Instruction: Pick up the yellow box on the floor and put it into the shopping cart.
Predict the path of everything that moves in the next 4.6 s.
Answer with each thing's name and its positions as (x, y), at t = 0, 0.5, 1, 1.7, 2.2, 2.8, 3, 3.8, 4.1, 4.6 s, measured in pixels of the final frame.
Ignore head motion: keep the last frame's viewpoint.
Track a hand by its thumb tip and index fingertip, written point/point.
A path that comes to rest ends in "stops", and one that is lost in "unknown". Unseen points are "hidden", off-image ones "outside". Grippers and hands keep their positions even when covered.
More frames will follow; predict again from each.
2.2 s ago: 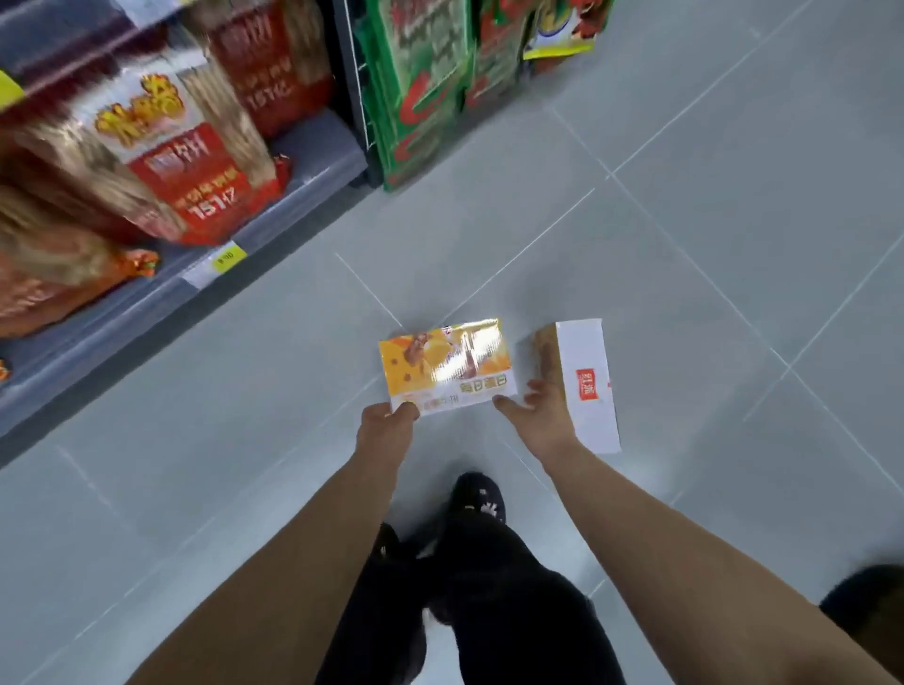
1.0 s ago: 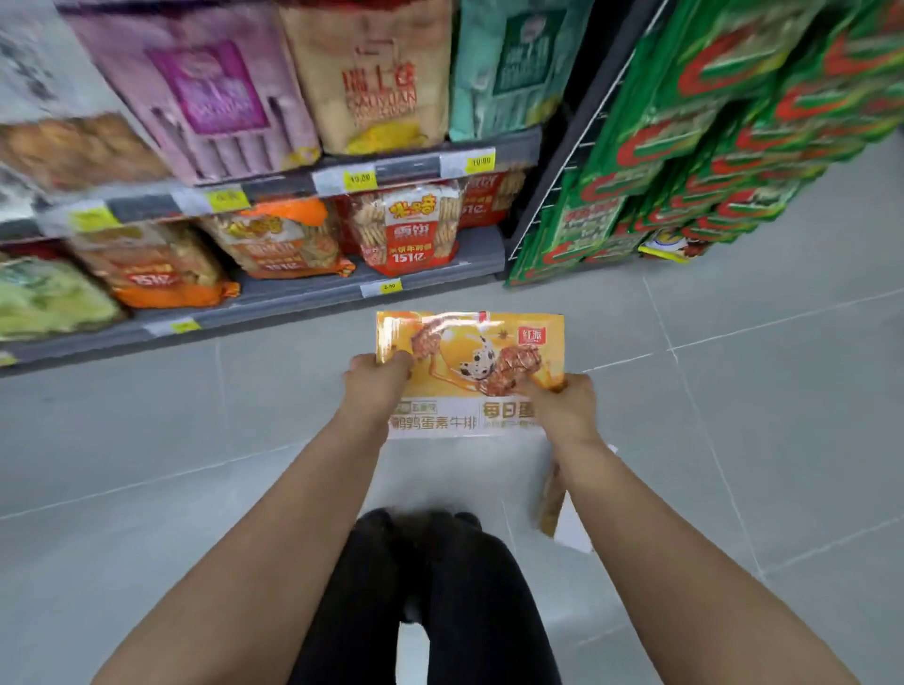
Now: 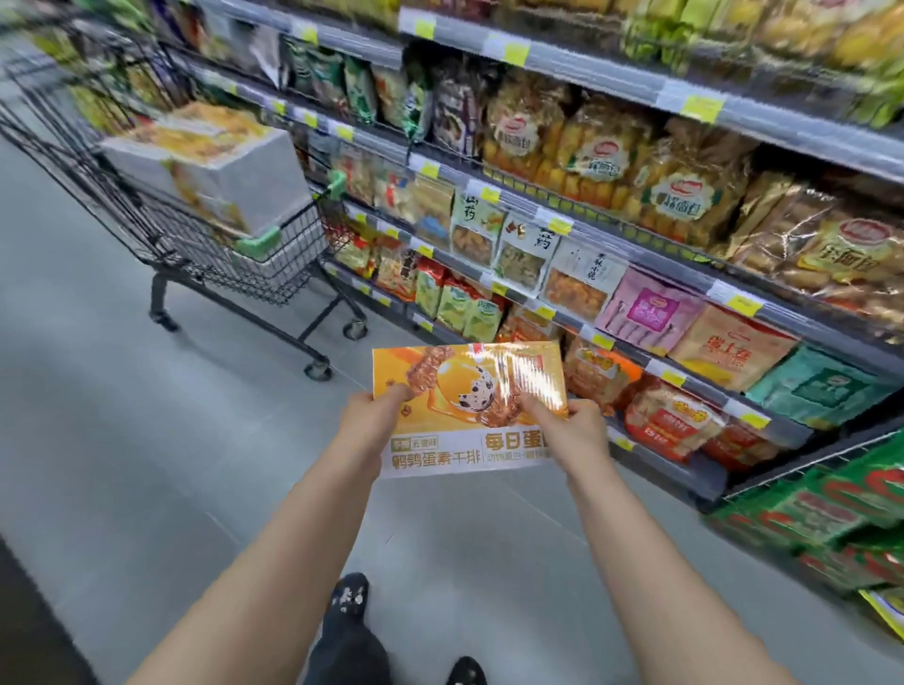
yellow and white snack box: (470, 407) (240, 310) (156, 219) (148, 109) (164, 93) (171, 94) (171, 94) hidden hidden hidden
left hand: (413, 389)/(411, 400) (162, 297)/(154, 304) (74, 198)/(75, 209) (82, 72)/(79, 91) (130, 56)/(135, 75) (180, 31)/(191, 38) (205, 27)/(213, 34) (316, 212)/(322, 219) (409, 277)/(414, 284) (567, 381)/(571, 391)
right hand: (520, 391)/(529, 412) (278, 287)/(307, 311) (190, 197)/(218, 214) (178, 91)/(193, 104) (178, 78)/(181, 90) (200, 70)/(209, 73) (225, 77)/(225, 73) (299, 289)/(287, 284) (378, 357)/(381, 365) (515, 490)/(524, 510)

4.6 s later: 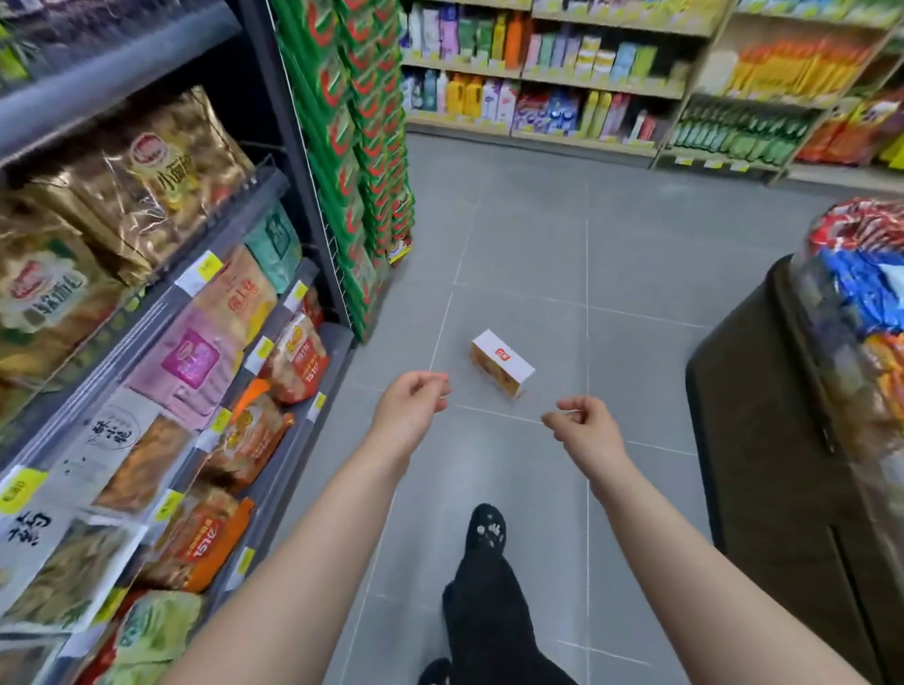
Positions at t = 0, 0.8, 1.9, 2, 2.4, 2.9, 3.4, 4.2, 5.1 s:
yellow and white snack box: (501, 363) (501, 363) (502, 359) (501, 353) (491, 272) (453, 175) (403, 199) outside hidden
left hand: (438, 381)/(447, 377) (471, 263)/(475, 263) (475, 356)/(471, 349) (480, 348)/(474, 341) (467, 270)/(457, 264) (427, 163)/(411, 173) (367, 212)/(350, 229) outside unknown
right hand: (545, 416)/(555, 405) (523, 313)/(533, 318) (512, 379)/(523, 376) (514, 367)/(522, 367) (514, 285)/(523, 280) (482, 165)/(493, 162) (411, 164)/(406, 158) outside unknown

